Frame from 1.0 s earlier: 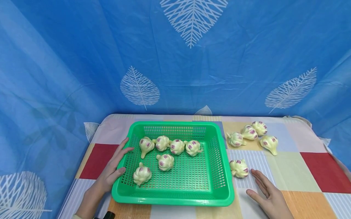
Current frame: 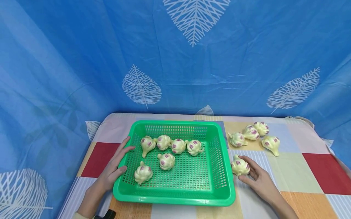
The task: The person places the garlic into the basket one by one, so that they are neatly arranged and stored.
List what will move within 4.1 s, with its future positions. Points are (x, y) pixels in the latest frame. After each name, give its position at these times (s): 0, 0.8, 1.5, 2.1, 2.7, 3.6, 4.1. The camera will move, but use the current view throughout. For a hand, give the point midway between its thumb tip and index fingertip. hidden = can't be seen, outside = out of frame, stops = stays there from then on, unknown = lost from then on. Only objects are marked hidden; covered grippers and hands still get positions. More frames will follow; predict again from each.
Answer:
white garlic bulb with purple marks: (240, 167) (239, 165) (251, 158) (231, 156) (200, 162) (184, 167) (178, 166)
right hand: (242, 165) (234, 164) (248, 156) (226, 157) (195, 168) (182, 172) (175, 171)

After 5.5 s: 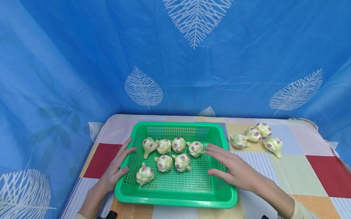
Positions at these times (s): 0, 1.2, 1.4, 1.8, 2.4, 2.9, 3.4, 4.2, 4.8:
white garlic bulb with purple marks: (274, 145) (274, 145) (274, 145) (274, 145) (272, 145) (273, 146) (278, 147) (257, 146) (219, 156)
right hand: (207, 162) (291, 177) (292, 171) (287, 157) (275, 141) (273, 144) (278, 144) (257, 144) (218, 156)

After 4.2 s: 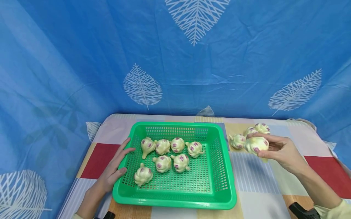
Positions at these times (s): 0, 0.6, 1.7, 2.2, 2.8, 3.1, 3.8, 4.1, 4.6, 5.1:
white garlic bulb with purple marks: (257, 145) (218, 155) (194, 164) (193, 165) (193, 164) (195, 160) stops
right hand: (257, 144) (217, 156) (192, 169) (192, 171) (192, 169) (197, 163) (224, 156) (241, 158) (263, 159) (275, 143)

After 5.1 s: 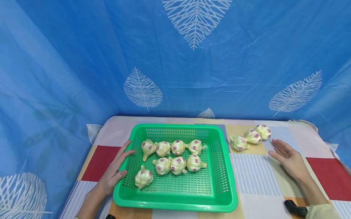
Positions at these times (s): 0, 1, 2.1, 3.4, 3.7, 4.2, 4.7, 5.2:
white garlic bulb with purple marks: (263, 132) (261, 128) (271, 134) (190, 179) (180, 185) (169, 187) (160, 187) (159, 187)
right hand: (276, 145) (264, 126) (274, 135) (190, 182) (180, 191) (170, 189) (161, 189) (159, 190)

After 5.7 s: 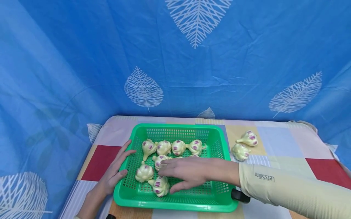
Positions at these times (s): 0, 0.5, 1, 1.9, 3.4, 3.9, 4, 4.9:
white garlic bulb with purple marks: (240, 152) (240, 152) (240, 152) (240, 152) (241, 152) (243, 154) (244, 154) (218, 169)
right hand: (164, 183) (191, 172) (226, 168) (255, 164) (239, 150) (242, 152) (243, 152) (216, 169)

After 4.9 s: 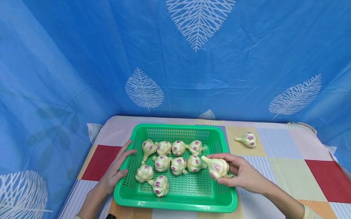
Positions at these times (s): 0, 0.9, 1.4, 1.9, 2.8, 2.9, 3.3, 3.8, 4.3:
white garlic bulb with purple marks: (218, 168) (187, 188) (182, 188) (172, 188) (173, 184) stops
right hand: (216, 168) (184, 190) (179, 189) (171, 188) (187, 178) (193, 175) (226, 166) (252, 168) (258, 156)

